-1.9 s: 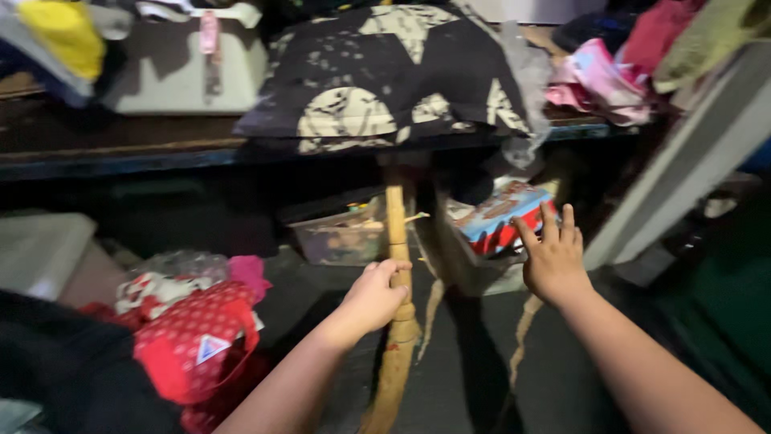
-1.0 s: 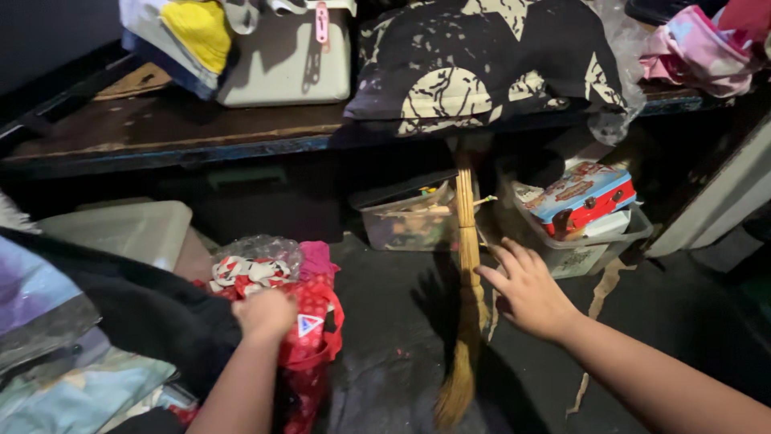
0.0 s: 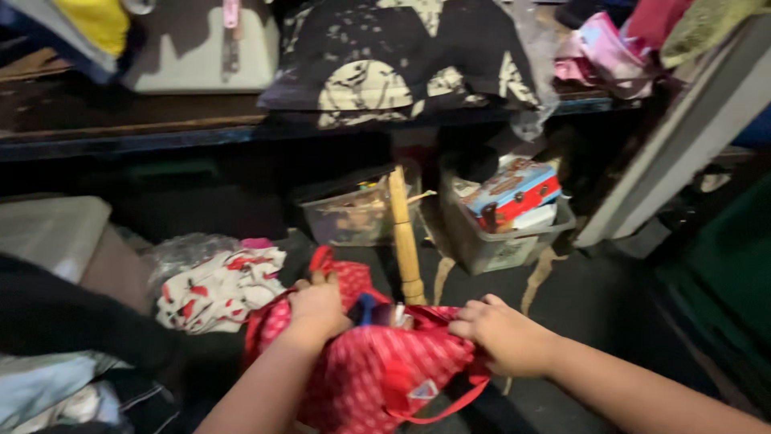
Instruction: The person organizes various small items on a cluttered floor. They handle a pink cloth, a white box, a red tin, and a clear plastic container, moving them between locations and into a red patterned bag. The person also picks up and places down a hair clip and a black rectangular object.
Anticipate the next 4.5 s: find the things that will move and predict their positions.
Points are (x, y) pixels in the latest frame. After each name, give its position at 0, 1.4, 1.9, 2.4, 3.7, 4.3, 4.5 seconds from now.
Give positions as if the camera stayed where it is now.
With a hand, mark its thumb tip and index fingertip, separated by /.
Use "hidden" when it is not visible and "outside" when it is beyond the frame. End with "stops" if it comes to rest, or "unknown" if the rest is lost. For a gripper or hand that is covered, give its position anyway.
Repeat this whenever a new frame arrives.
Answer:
red patterned bag: (373, 356) (396, 291) (350, 267) (339, 270) (346, 288) (235, 308) (235, 308)
white rose-print bag: (220, 289) (220, 289) (188, 275) (148, 219) (315, 273) stops
crumpled clear plastic wrap: (187, 253) (187, 253) (187, 253) (187, 253) (196, 251) (304, 198) (320, 211)
left hand: (346, 315)/(333, 275) (312, 279)/(312, 278) (264, 291)/(241, 273) (285, 192)/(291, 198) (252, 235)/(251, 235) (321, 196)/(310, 167) (324, 217)/(329, 181)
right hand: (483, 370)/(458, 341) (455, 299)/(449, 271) (385, 281)/(375, 255) (307, 233)/(305, 207) (402, 233)/(400, 205) (345, 203)/(344, 181) (363, 212)/(361, 189)

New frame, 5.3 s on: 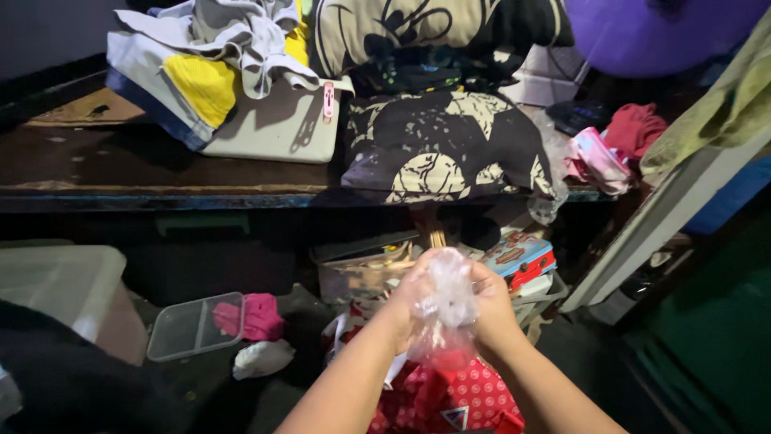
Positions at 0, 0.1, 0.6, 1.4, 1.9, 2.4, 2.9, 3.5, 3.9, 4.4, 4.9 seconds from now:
crumpled clear plastic wrap: (443, 304) (442, 310) (430, 264) (569, 206) (627, 224) (574, 289) (525, 286) (406, 366) (374, 383) hidden hidden
translucent plastic bag: (551, 163) (551, 163) (551, 163) (559, 168) (575, 214) (475, 299) (429, 288) (394, 337) (370, 343) (427, 296) (544, 263)
left hand: (443, 281)/(451, 256) (447, 284)/(453, 255) (415, 251)/(413, 237) (402, 257)/(405, 240) (450, 276)/(441, 247) (455, 285)/(450, 266) (419, 244)/(428, 252) (421, 254)/(425, 257) (338, 213)/(352, 229) (439, 294)/(432, 262) (476, 295)/(484, 276)
right hand: (443, 294)/(443, 275) (436, 294)/(439, 275) (449, 258)/(457, 205) (570, 203)/(573, 193) (630, 212)/(606, 199) (568, 282)/(544, 259) (536, 279)/(533, 250) (408, 320)/(395, 296) (432, 330)/(421, 273) (449, 276)/(433, 258) (571, 251)/(558, 237)

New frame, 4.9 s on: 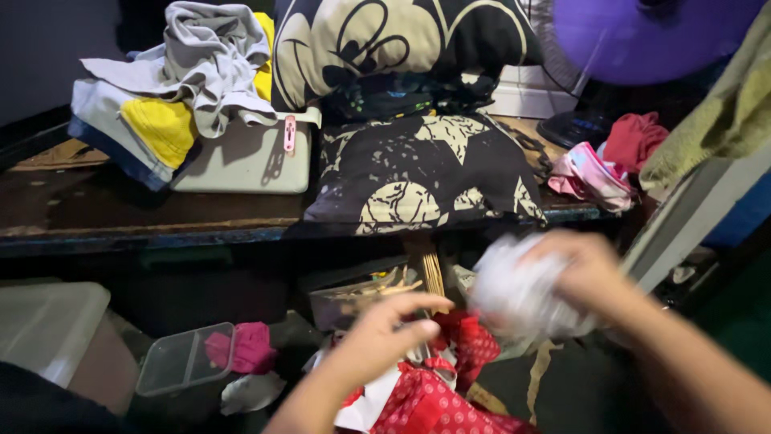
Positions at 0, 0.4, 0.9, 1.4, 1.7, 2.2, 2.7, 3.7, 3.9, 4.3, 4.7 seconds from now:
translucent plastic bag: (524, 289) (571, 125) (550, 155) (562, 189) (516, 270) (393, 278) (342, 261) (256, 367) (295, 367) (287, 359) (281, 378)
small white packet with blue label: (252, 393) (252, 393) (252, 393) (249, 366) (261, 313) (331, 311) (353, 301) (415, 278) (432, 268) (415, 273) (415, 274)
pink cloth: (241, 348) (241, 348) (241, 348) (241, 348) (241, 348) (241, 348) (241, 348) (241, 348) (241, 348) (241, 348) (212, 318)
clear divided plastic container: (186, 358) (186, 358) (186, 358) (186, 358) (186, 358) (186, 358) (186, 358) (186, 358) (186, 358) (186, 358) (168, 322)
left hand: (427, 330)/(440, 309) (283, 272)/(285, 259) (256, 381)/(247, 370) (273, 405)/(255, 372) (282, 345)/(272, 323) (335, 329)/(340, 293) (352, 328)/(346, 306) (242, 354)/(238, 341) (282, 370)/(277, 356) (266, 352)/(234, 353) (262, 378)/(247, 384)
right hand: (544, 279)/(530, 263) (575, 136)/(563, 144) (540, 183)/(546, 165) (559, 211)/(566, 202) (521, 274)/(526, 268) (412, 291)/(409, 276) (373, 333)/(382, 294) (412, 288)/(410, 268) (414, 276)/(421, 267) (389, 283)/(391, 268) (400, 318)/(399, 305)

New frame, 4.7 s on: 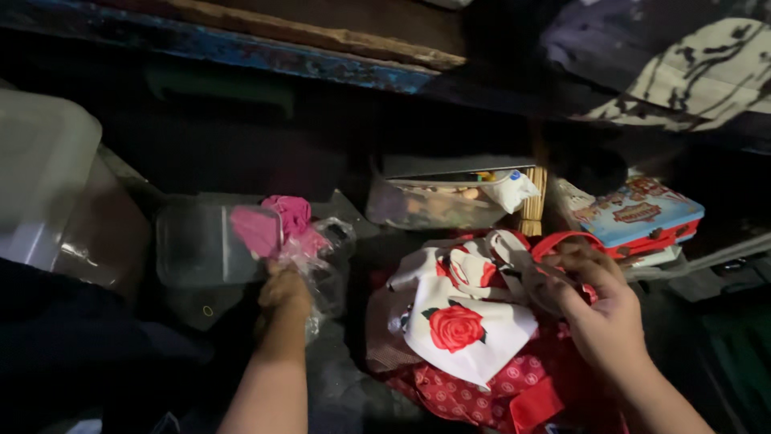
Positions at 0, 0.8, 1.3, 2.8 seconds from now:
translucent plastic bag: (319, 271) (400, 267) (605, 312) outside
pink cloth: (277, 228) (451, 227) (716, 257) outside
clear divided plastic container: (217, 244) (481, 266) outside hidden
left hand: (297, 268)/(277, 269) (419, 221)/(425, 205) (610, 277)/(623, 162) outside
right hand: (556, 285)/(555, 264) (455, 289)/(459, 230) (612, 266)/(605, 229) outside

